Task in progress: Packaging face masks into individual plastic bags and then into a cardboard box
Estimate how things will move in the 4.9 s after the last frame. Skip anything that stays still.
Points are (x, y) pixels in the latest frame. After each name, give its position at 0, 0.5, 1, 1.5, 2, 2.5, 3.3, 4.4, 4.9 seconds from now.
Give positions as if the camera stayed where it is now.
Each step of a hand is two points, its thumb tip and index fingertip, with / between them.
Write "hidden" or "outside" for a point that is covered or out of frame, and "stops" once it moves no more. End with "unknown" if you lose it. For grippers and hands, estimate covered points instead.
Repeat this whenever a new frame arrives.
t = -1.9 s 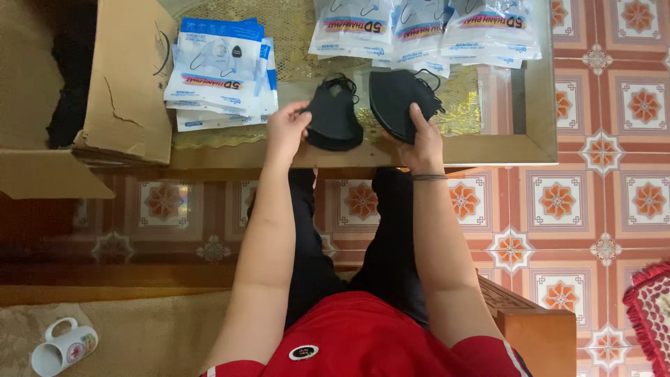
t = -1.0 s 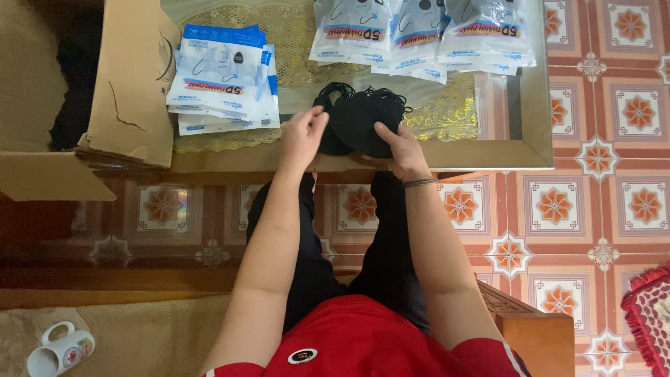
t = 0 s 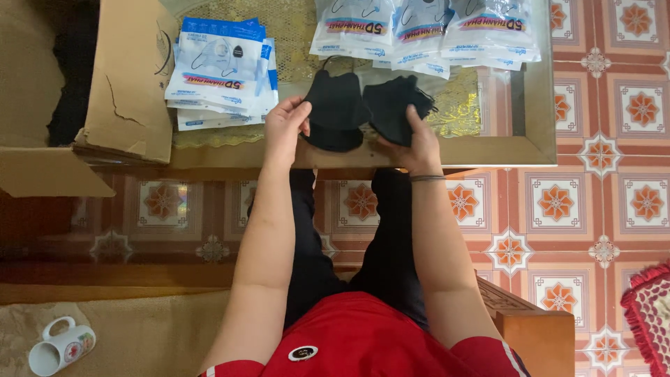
bunch of black face masks: (397, 108) (386, 114) (365, 121) (367, 121) (394, 111) (384, 113) (368, 120) (386, 110) (366, 119)
left hand: (309, 105)/(311, 102) (311, 122)/(307, 114) (342, 118)/(333, 105) (339, 121)/(337, 113) (307, 108)/(308, 103) (305, 120)/(304, 113) (339, 122)/(332, 108) (307, 116)/(305, 109) (338, 112)/(330, 99)
right hand: (410, 106)/(404, 107) (407, 105)/(397, 111) (380, 114)/(373, 117) (373, 117)/(368, 121) (412, 104)/(405, 107) (408, 103)/(395, 108) (381, 114)/(374, 119) (410, 103)/(402, 107) (384, 112)/(375, 117)

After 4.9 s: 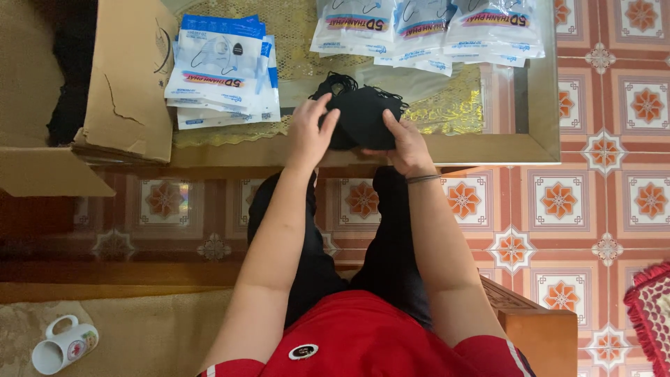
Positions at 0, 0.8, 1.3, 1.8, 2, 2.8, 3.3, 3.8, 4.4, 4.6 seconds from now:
bunch of black face masks: (366, 117) (370, 118) (400, 103) (378, 111) (364, 117) (368, 119) (368, 120) (382, 117) (384, 109) (379, 111)
left hand: (338, 110)/(330, 97) (329, 113)/(330, 108) (309, 117)/(307, 110) (308, 114)/(298, 106) (321, 108)/(317, 98) (337, 118)/(333, 106) (335, 116)/(336, 106) (319, 110)/(320, 104) (305, 116)/(304, 108) (304, 117)/(299, 108)
right hand: (385, 110)/(375, 115) (384, 113)/(378, 115) (417, 104)/(411, 105) (400, 104)/(391, 108) (386, 110)/(376, 114) (379, 110)/(372, 113) (379, 110)/(373, 113) (388, 110)/(384, 114) (405, 105)/(400, 107) (400, 107)/(393, 108)

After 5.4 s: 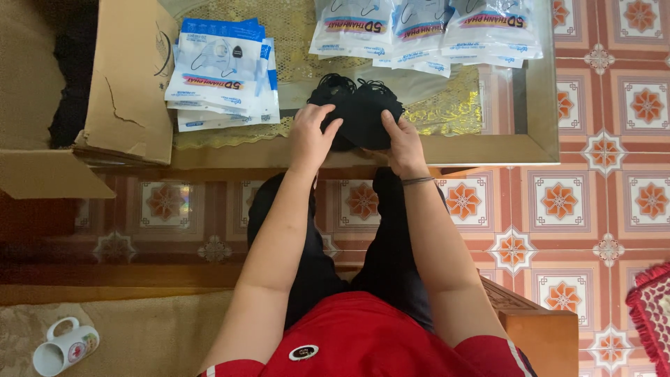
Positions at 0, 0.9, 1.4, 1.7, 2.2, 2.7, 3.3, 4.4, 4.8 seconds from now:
bunch of black face masks: (367, 117) (362, 121) (399, 104) (379, 110) (370, 114) (367, 116) (402, 102) (368, 118) (372, 118)
left hand: (340, 120)/(332, 107) (328, 116)/(329, 107) (304, 115)/(304, 108) (301, 116)/(301, 107) (340, 116)/(333, 108) (333, 118)/(334, 111) (306, 112)/(306, 105) (339, 116)/(331, 105) (324, 114)/(327, 108)
right hand: (380, 109)/(372, 112) (375, 114)/(371, 116) (418, 106)/(417, 105) (399, 110)/(397, 110) (385, 112)/(379, 112) (385, 112)/(381, 114) (419, 105)/(415, 104) (379, 116)/(375, 117) (390, 111)/(385, 114)

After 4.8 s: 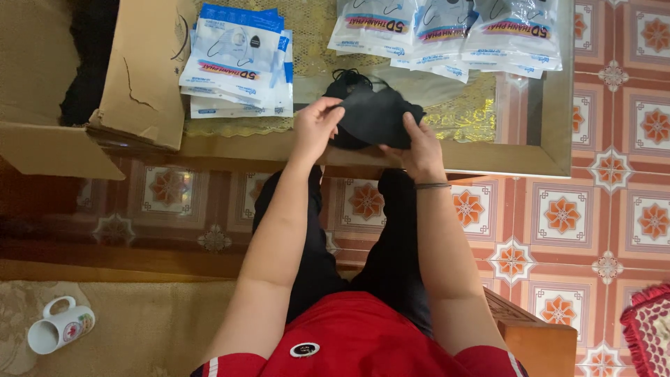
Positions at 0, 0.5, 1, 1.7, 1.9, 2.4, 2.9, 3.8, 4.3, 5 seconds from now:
bunch of black face masks: (388, 118) (410, 109) (396, 112) (378, 118) (380, 120) (412, 110) (393, 113) (379, 119) (402, 117) (390, 113)
left hand: (340, 110)/(344, 105) (318, 111)/(317, 101) (317, 113)/(312, 104) (355, 117)/(351, 103) (350, 116)/(352, 110) (322, 99)/(322, 93) (316, 112)/(313, 103) (354, 116)/(350, 105) (328, 99)/(328, 92) (309, 111)/(313, 104)
right hand: (407, 112)/(401, 115) (432, 109)/(425, 109) (425, 107)/(412, 111) (398, 113)/(389, 118) (397, 113)/(389, 117) (427, 108)/(421, 107) (421, 108)/(412, 111) (398, 116)/(390, 118) (411, 113)/(406, 112) (407, 114)/(405, 112)

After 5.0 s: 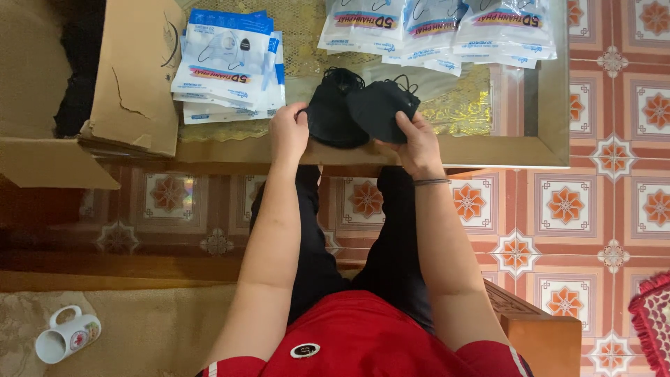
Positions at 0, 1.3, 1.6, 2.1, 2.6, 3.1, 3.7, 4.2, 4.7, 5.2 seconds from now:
bunch of black face masks: (382, 110) (369, 118) (372, 117) (389, 109) (386, 105) (366, 117) (389, 117) (401, 108) (331, 125) hidden
stack of black face masks: (334, 113) (334, 113) (334, 113) (334, 113) (334, 113) (334, 113) (334, 113) (334, 113) (334, 113) (345, 121)
left hand: (302, 112)/(305, 105) (340, 115)/(338, 99) (337, 112)/(336, 104) (304, 95)/(301, 89) (300, 115)/(298, 107) (334, 109)/(331, 104) (319, 105)/(318, 98) (304, 112)/(304, 104) (299, 94)/(299, 97) (337, 132)/(313, 114)
right hand: (398, 111)/(396, 108) (386, 113)/(381, 110) (385, 116)/(380, 111) (396, 113)/(399, 107) (405, 112)/(409, 104) (382, 118)/(385, 106) (391, 116)/(393, 109) (413, 111)/(417, 103) (341, 127)/(352, 98) (346, 129)/(364, 108)

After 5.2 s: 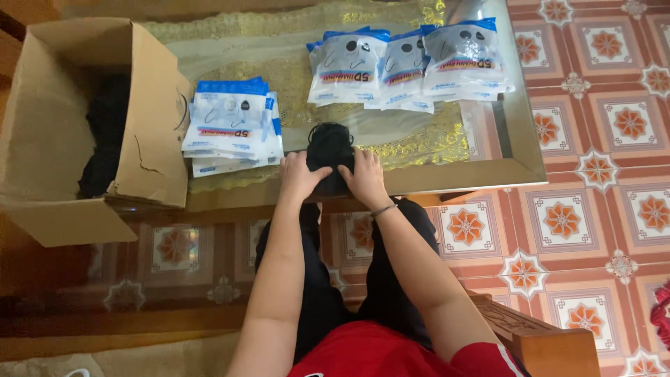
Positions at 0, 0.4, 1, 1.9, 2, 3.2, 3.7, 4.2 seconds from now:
stack of black face masks: (331, 159) (338, 161) (329, 169) (303, 178) (290, 182) (188, 157) (250, 156) (209, 187)
blue and white plastic mask bag: (227, 118) (227, 118) (227, 118) (227, 118) (227, 118) (227, 118) (229, 106) (334, 75)
left hand: (331, 171)/(308, 158) (337, 170)/(319, 152) (322, 177)/(314, 122) (335, 159)/(326, 148) (332, 162)/(323, 138) (305, 155)/(291, 143) (326, 172)/(318, 164) (317, 169)/(313, 161)
right hand: (339, 168)/(353, 149) (339, 170)/(359, 145) (348, 166)/(356, 151) (338, 170)/(342, 146) (342, 170)/(343, 147) (224, 148)/(221, 128) (244, 130)/(254, 120) (383, 98)/(378, 97)

